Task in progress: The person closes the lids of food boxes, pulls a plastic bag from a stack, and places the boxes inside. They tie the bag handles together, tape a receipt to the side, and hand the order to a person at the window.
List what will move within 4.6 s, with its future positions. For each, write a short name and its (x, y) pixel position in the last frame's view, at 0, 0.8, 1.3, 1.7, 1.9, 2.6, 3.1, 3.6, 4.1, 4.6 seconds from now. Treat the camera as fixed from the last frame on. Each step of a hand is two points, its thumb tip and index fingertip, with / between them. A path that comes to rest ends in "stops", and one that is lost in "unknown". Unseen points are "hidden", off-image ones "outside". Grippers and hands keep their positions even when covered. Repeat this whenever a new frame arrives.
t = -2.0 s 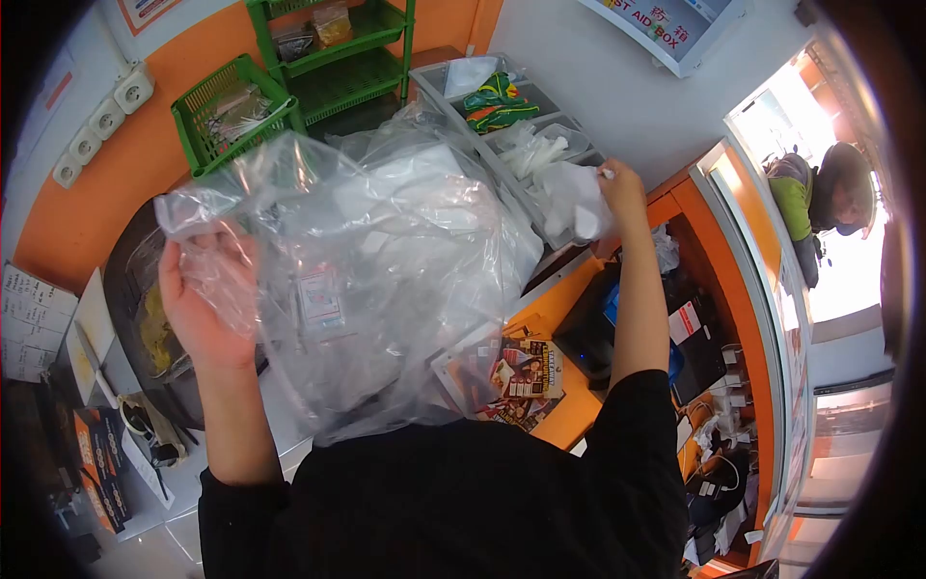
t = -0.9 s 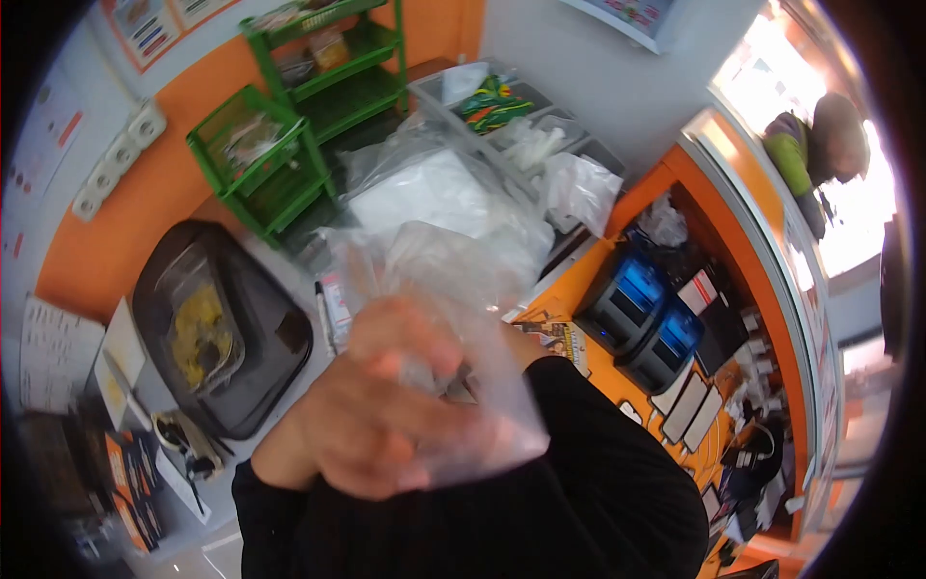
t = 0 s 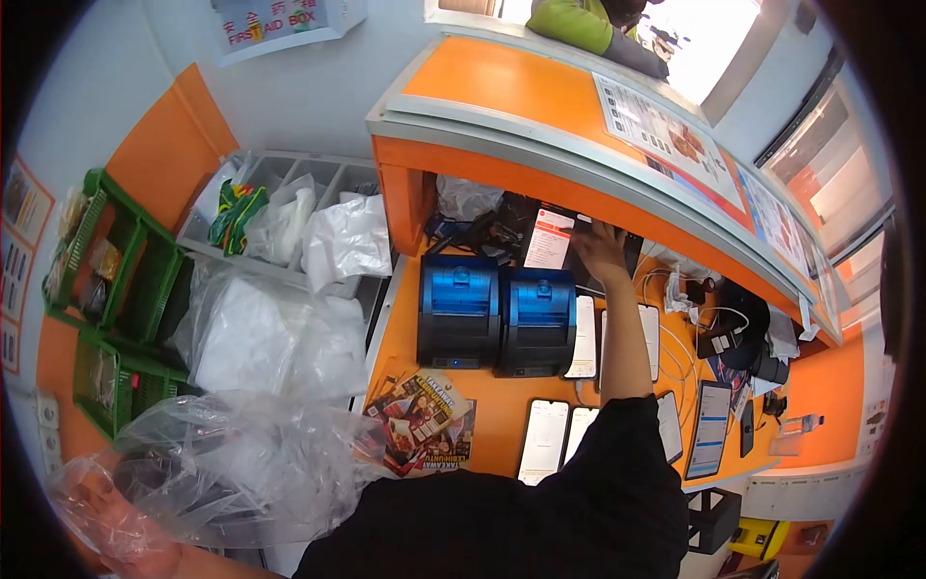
clear plastic carrier bag: (231, 470) (238, 432) (241, 417) outside hidden hidden hidden hidden hidden hidden
right hand: (573, 244)/(568, 236) (555, 246)/(566, 212) (557, 259)/(568, 218) outside/(283, 577) outside unknown

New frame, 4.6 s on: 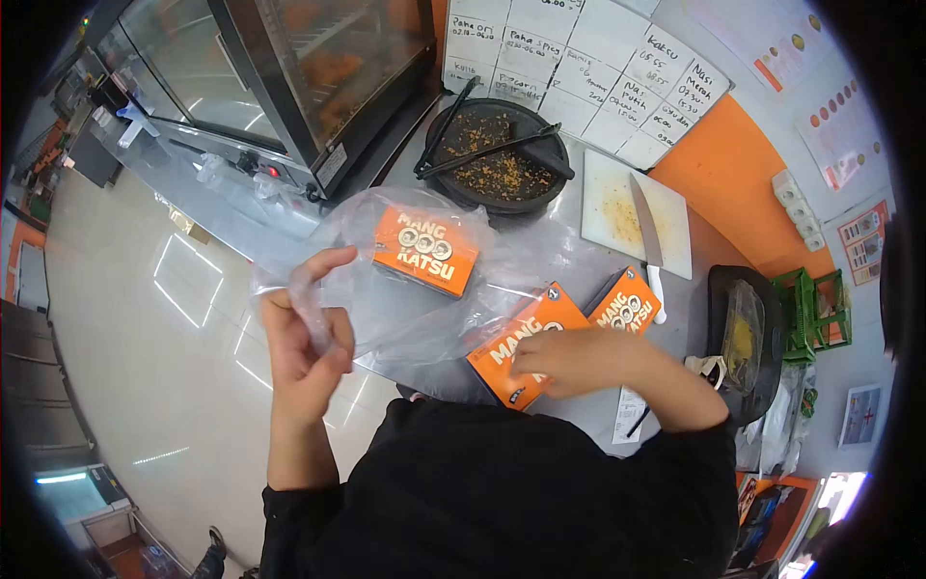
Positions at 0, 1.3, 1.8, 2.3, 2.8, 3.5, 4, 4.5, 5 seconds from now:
clear plastic carrier bag: (398, 282) (299, 292) (329, 282) (354, 326) (329, 287) (287, 305) (287, 307) (212, 322) (239, 317)
orange and blue food box: (425, 250) (425, 250) (425, 250) (425, 250) (425, 250) (355, 276) (346, 296) stops
orange and blue food box: (530, 347) (390, 261) (410, 257) (421, 244) (372, 238) (327, 259) (327, 259) hidden hidden
orange and blue food box: (526, 341) (526, 341) (526, 341) (526, 341) (526, 341) (526, 341) (521, 338) (359, 282) (355, 275)
left hand: (344, 351)/(311, 278) (295, 343)/(285, 329) (299, 362)/(289, 358) (350, 498)/(336, 479) (327, 414)/(329, 395) (236, 379)/(240, 311) (199, 362)/(190, 267) (198, 376)/(188, 290) (199, 323)/(192, 292)
right hand: (535, 374)/(508, 363) (357, 266)/(366, 223) (417, 280)/(416, 228) (432, 274)/(436, 222) (374, 297)/(383, 234) (351, 318)/(346, 268) (534, 366)/(487, 328) (356, 370)/(307, 219) (359, 321)/(326, 251)

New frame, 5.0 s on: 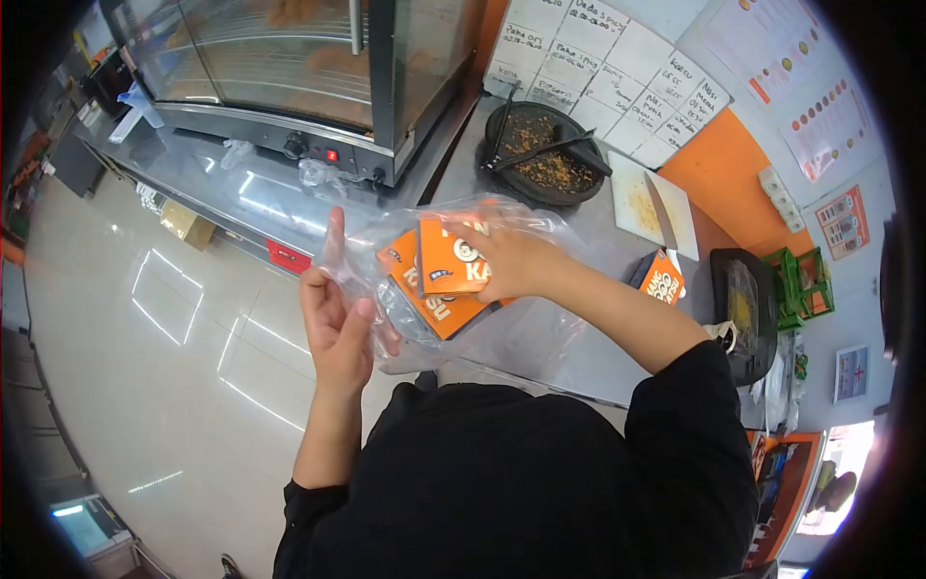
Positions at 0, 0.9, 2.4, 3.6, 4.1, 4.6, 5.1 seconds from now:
clear plastic carrier bag: (434, 282) (596, 267) (520, 244) (711, 354) (740, 348) (678, 354) (684, 337)
orange and blue food box: (463, 256) (521, 237) (521, 237) (668, 352) (674, 330) stops
orange and blue food box: (660, 279) (663, 288) (480, 257) (685, 346) hidden hidden hidden
left hand: (367, 295)/(342, 258) (555, 334)/(456, 230) (358, 188)/(357, 192) (815, 364)/(806, 354) (762, 337)/(774, 325) (665, 340)/(670, 317) (678, 305)/(665, 315)
right hand: (481, 298)/(447, 228) (646, 280)/(673, 271) (659, 260)/(647, 244) (662, 327)/(643, 331) (708, 387)/(712, 313) (688, 335)/(685, 328) (697, 337)/(706, 309)

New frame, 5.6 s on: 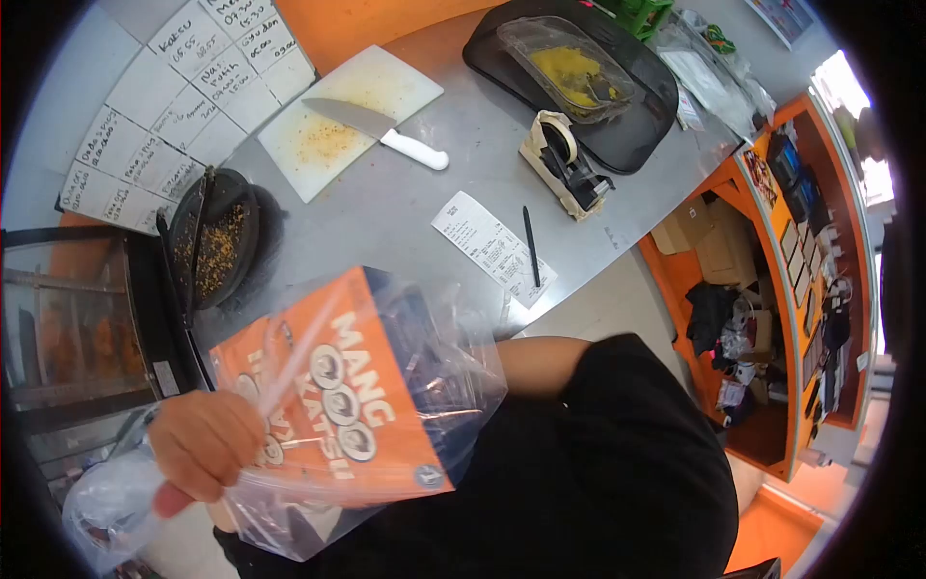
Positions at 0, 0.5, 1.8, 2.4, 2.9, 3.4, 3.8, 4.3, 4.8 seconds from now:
clear plastic carrier bag: (333, 413) (283, 391) (373, 284) hidden hidden hidden (406, 250) (356, 289) (341, 318)
orange and blue food box: (362, 391) (292, 317) hidden hidden hidden hidden hidden (388, 265) (388, 265)
orange and blue food box: (258, 391) (308, 440) hidden hidden hidden hidden hidden (308, 294) (308, 294)
thin white zip tie: hidden hidden hidden hidden hidden hidden hidden (410, 259) (348, 291)
left hand: (172, 516)/(222, 496) (144, 344)/(181, 361) (328, 256)/(336, 264) unknown
right hand: (397, 312)/(361, 325) (378, 304)/(315, 290) (699, 134)/(698, 125) unknown

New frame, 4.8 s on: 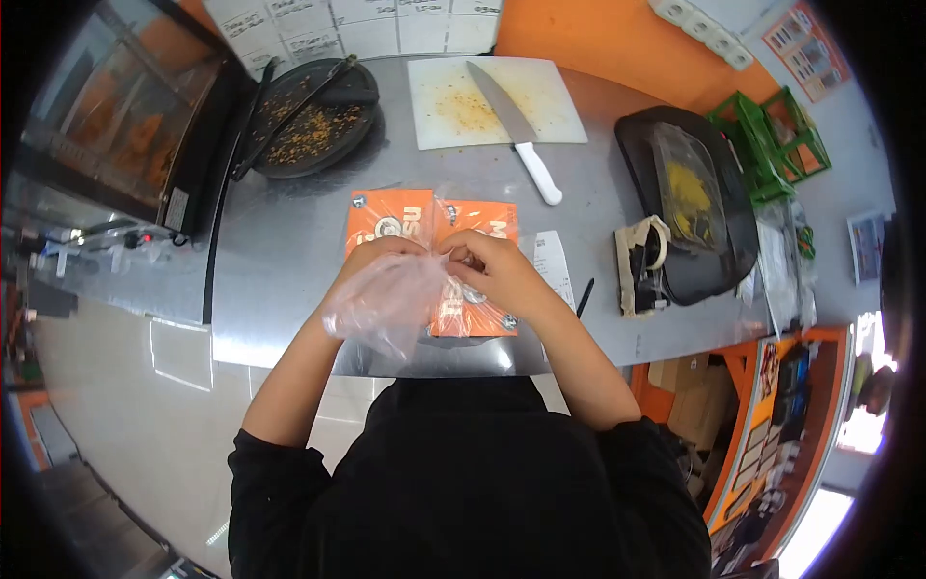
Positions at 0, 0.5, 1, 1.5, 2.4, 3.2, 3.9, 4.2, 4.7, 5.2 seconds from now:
clear plastic carrier bag: (420, 275) (423, 269) (426, 270) (429, 274) (434, 270) (442, 274) (432, 285) stops
thin white zip tie: (441, 256) (429, 251) (432, 261) (442, 264) (448, 261) (466, 251) (457, 258) (455, 256) (460, 248) (453, 245)
left hand: (421, 281)/(427, 264) (414, 300)/(430, 262) (424, 264)/(418, 222) (423, 279)/(433, 261) (431, 268)/(437, 255) (449, 264)/(461, 246) (448, 262)/(453, 248) (445, 264)/(450, 250) (443, 272)/(450, 257) (435, 281)/(451, 252)
right hand: (452, 269)/(445, 252) (431, 253)/(437, 239) (434, 277)/(443, 258) (449, 277)/(466, 264) (458, 274)/(466, 263) (482, 260)/(486, 257) (473, 270)/(483, 262) (476, 273)/(479, 265) (480, 269)/(483, 267) (475, 267)/(475, 259)

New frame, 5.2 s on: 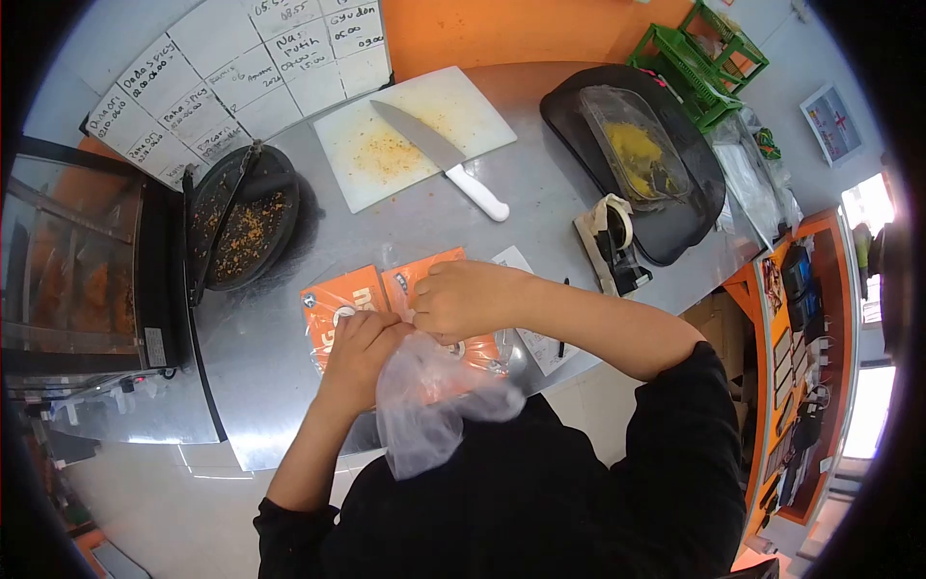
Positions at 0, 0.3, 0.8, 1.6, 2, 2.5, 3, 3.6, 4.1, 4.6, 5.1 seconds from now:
clear plastic carrier bag: (412, 347) (411, 348) (407, 345) (397, 331) stops
white paper receipt: (521, 275) (521, 275) (521, 275) (521, 275) (521, 275) (521, 275) (521, 275) (521, 275) (523, 301) (381, 355) (369, 339)
strip of clear tape: hidden hidden hidden (635, 271) (680, 344) (656, 349) (573, 301) (518, 270) (500, 276) (351, 338) (352, 328)
left hand: (405, 361)/(408, 329) (410, 354)/(405, 338) (402, 369)/(400, 345) (640, 335)/(643, 323) (638, 284)/(644, 286) (628, 293)/(624, 297) (513, 324)/(507, 314) (483, 315)/(470, 292) (446, 327)/(425, 309) (331, 400)/(301, 402) (341, 391)/(314, 392)
right hand: (439, 331)/(437, 322) (438, 333)/(437, 326) (470, 318)/(466, 308) (641, 261)/(636, 273) (695, 383)/(693, 386) (681, 382)/(679, 384) (628, 296)/(628, 293) (560, 248)/(561, 243) (548, 219)/(552, 230) (394, 262)/(400, 260) (392, 256)/(402, 253)

